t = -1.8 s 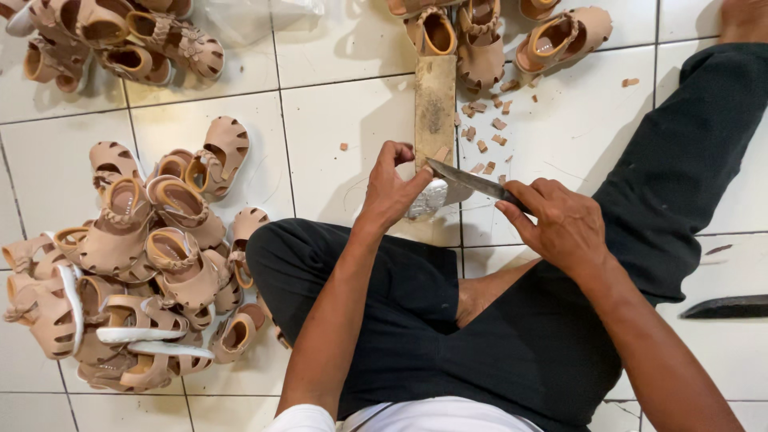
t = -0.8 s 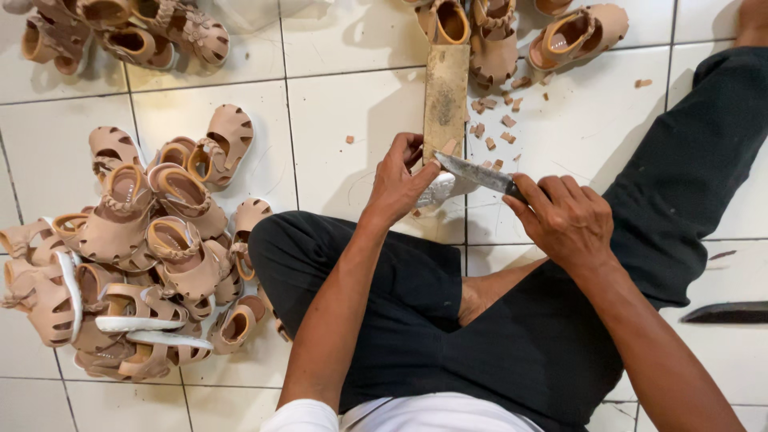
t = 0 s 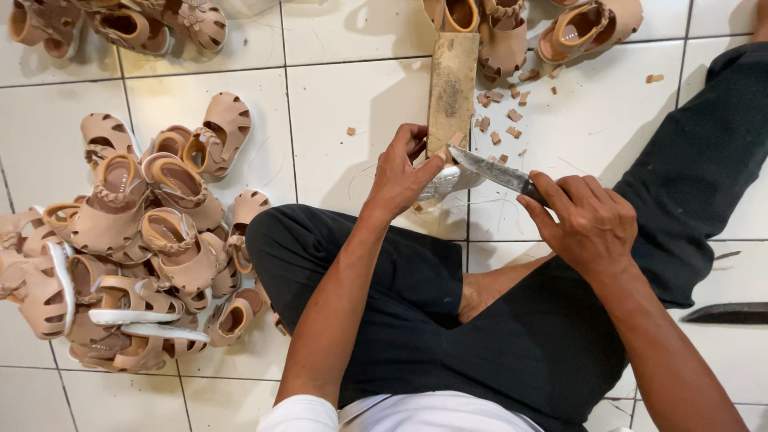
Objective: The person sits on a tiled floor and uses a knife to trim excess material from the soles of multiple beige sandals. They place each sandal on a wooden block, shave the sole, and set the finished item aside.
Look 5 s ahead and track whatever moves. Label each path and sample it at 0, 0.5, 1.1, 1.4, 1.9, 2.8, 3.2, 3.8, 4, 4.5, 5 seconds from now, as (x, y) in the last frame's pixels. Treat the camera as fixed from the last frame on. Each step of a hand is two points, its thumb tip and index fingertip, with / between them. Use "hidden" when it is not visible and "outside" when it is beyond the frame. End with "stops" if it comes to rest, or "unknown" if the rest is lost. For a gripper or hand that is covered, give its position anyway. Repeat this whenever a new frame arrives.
knife with dark handle: (518, 182) (506, 179) (500, 172) (504, 174) (496, 167) (504, 169) (489, 154) (486, 150) (482, 149) (476, 146) (475, 144)
right hand: (522, 197)/(535, 175) (512, 192)/(524, 173) (507, 188)/(518, 167) (509, 189)/(521, 167) (503, 184)/(516, 161) (507, 183)/(522, 160) (491, 165)/(501, 146) (493, 164)/(501, 150) (488, 164)/(497, 148) (482, 161)/(492, 146) (478, 159)/(489, 144)

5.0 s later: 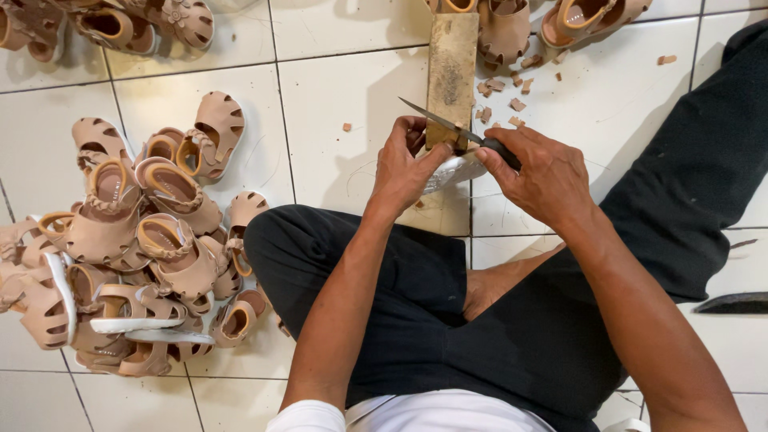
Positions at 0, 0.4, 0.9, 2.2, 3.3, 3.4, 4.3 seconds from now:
knife with dark handle: (475, 138) (475, 137) (487, 149) (537, 182) (537, 173) (541, 174) (430, 237)
beige sandal with white sole: (450, 166) (451, 166) (451, 168) (452, 229) (396, 216) (326, 213) (416, 240)
left hand: (450, 146)/(425, 124) (450, 145)/(425, 124) (451, 143)/(427, 124) (469, 268)/(438, 201) (416, 248)/(365, 196) (359, 239)/(299, 199) (446, 266)/(399, 226)
right hand: (479, 153)/(490, 136) (478, 149)/(487, 137) (493, 166)/(503, 149) (495, 226)/(507, 220) (507, 211)/(510, 212) (510, 206)/(511, 208) (435, 248)/(443, 230)

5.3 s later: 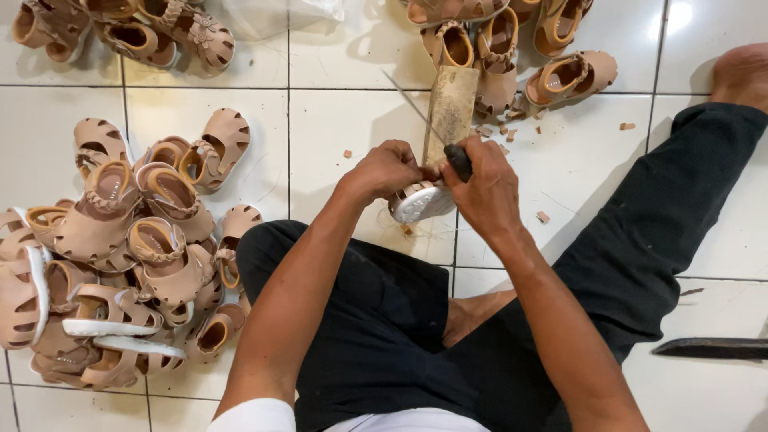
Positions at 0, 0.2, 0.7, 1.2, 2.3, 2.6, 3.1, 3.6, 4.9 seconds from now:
knife with dark handle: (442, 140) (463, 151) (495, 195) (496, 194) (492, 187) (514, 188) (488, 213) (471, 213) (535, 217)
beige sandal with white sole: (422, 198) (426, 198) (425, 199) (425, 201) (422, 193) (426, 192) (417, 234) (437, 238) (34, 301)
beige sandal with white sole: (571, 78) (571, 78) (571, 78) (571, 78) (571, 78) (571, 78) (571, 78) (571, 78) (430, 251)
left hand: (437, 175)/(406, 176) (437, 176)/(409, 178) (435, 175)/(411, 175) (434, 176)/(411, 177) (434, 169)/(412, 169) (437, 168)/(413, 166) (417, 225)/(408, 205) (429, 266)/(430, 227) (423, 256)/(441, 241)
right hand: (444, 164)/(460, 154) (464, 179)/(478, 165) (502, 209)/(514, 198) (501, 205)/(514, 194) (494, 200)/(510, 190) (515, 201)/(527, 192) (467, 232)/(469, 236) (450, 238)/(458, 237) (502, 251)/(515, 251)

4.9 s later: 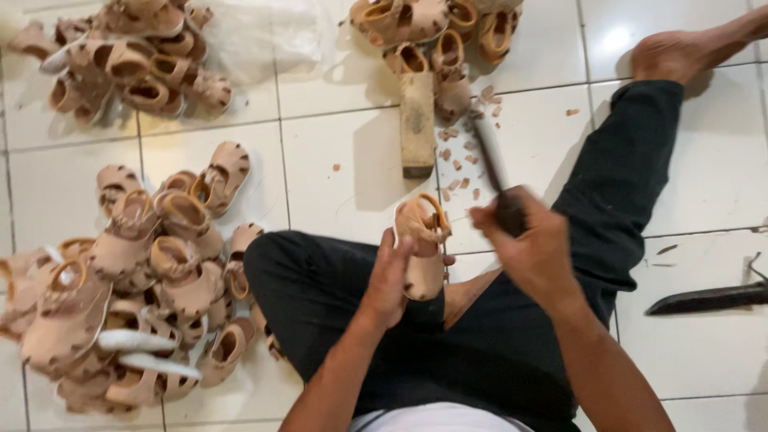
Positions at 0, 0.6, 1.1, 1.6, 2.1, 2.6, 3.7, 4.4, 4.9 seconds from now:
knife with dark handle: (494, 180) (481, 191) (470, 199) (494, 177) (492, 181) (458, 214) (469, 169) (466, 183) (473, 185)
beige sandal with white sole: (421, 246) (404, 261) (410, 265) (439, 223) (438, 225) (434, 235) (427, 197) (425, 200) (424, 204)
left hand: (409, 236)/(425, 226) (368, 230)/(425, 251) (379, 219)/(418, 251) (441, 251)/(429, 245) (441, 243)/(433, 243) (431, 234)/(425, 234) (422, 160)/(395, 161) (419, 165)/(396, 165) (416, 167)/(402, 155)
right hand: (472, 214)/(484, 213) (451, 243)/(467, 241) (442, 254)/(460, 245) (454, 225)/(476, 221) (452, 226)/(473, 222) (452, 234)/(465, 215) (467, 183)/(474, 182) (475, 195)/(480, 189) (480, 198)/(490, 185)

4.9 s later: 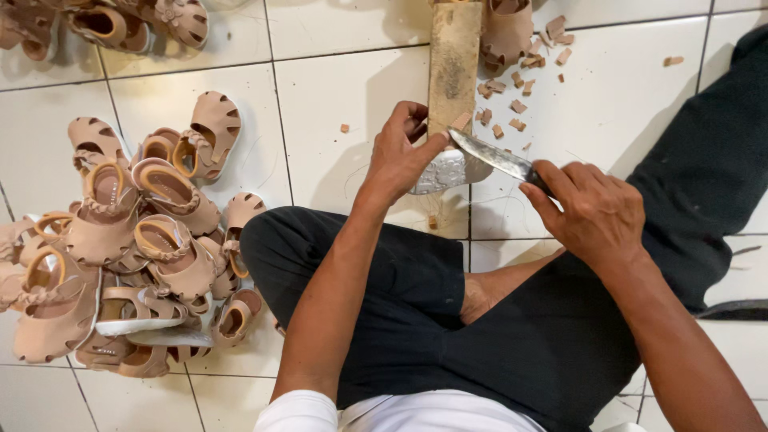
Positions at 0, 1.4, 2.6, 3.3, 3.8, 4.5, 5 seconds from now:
knife with dark handle: (517, 167) (512, 158) (507, 150) (520, 159) (514, 153) (502, 142) (499, 130)
right hand: (524, 185)/(540, 170) (516, 177)/(533, 156) (515, 172)/(534, 150) (524, 175)/(541, 154) (519, 171)/(536, 148) (507, 161)/(525, 138) (502, 140)/(509, 128)

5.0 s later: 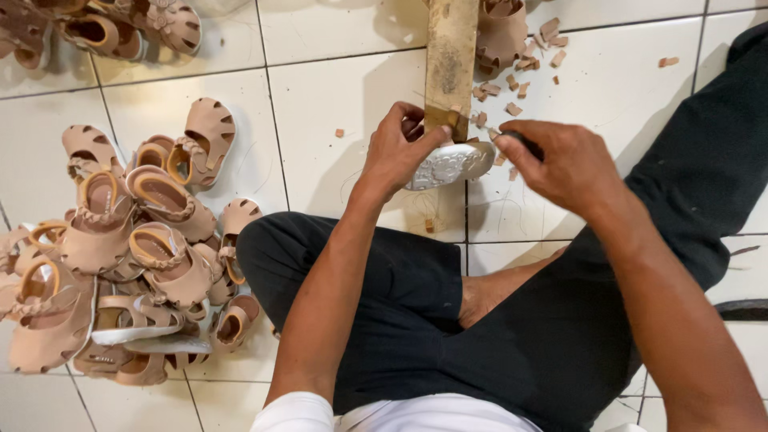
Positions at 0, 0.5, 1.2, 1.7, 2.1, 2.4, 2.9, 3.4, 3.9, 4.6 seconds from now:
knife with dark handle: (494, 133) (523, 146) (527, 170) (516, 184) (557, 156) (555, 164) (521, 9) (619, 81) (552, 202) (579, 207)
beige sandal with white sole: (450, 162) (449, 162) (455, 211) (446, 239) (120, 283) (125, 296) stops
beige sandal with white sole: (502, 31) (502, 31) (502, 31) (502, 31) (502, 31) (502, 31) (501, 11) (531, 123) (473, 266) (475, 292)
wooden block: (451, 65) (451, 65) (451, 65) (451, 65) (451, 65) (451, 65) (451, 65) (440, 121) (437, 138) (437, 138)
left hand: (446, 131)/(421, 116) (447, 127)/(419, 116) (452, 220)/(429, 171) (459, 275)/(424, 207) (194, 274)/(101, 276) (183, 286)/(118, 281) (469, 140)/(404, 79) (458, 192)/(421, 144) (439, 227)/(444, 185) (461, 267)/(438, 212)
right hand: (497, 144)/(504, 131) (530, 162)/(539, 146) (493, 206)/(494, 184) (489, 224)/(490, 203) (528, 185)/(526, 168) (534, 187)/(535, 170) (491, 48)/(517, 9) (540, 138)/(567, 139) (498, 240)/(523, 222) (502, 251)/(532, 251)

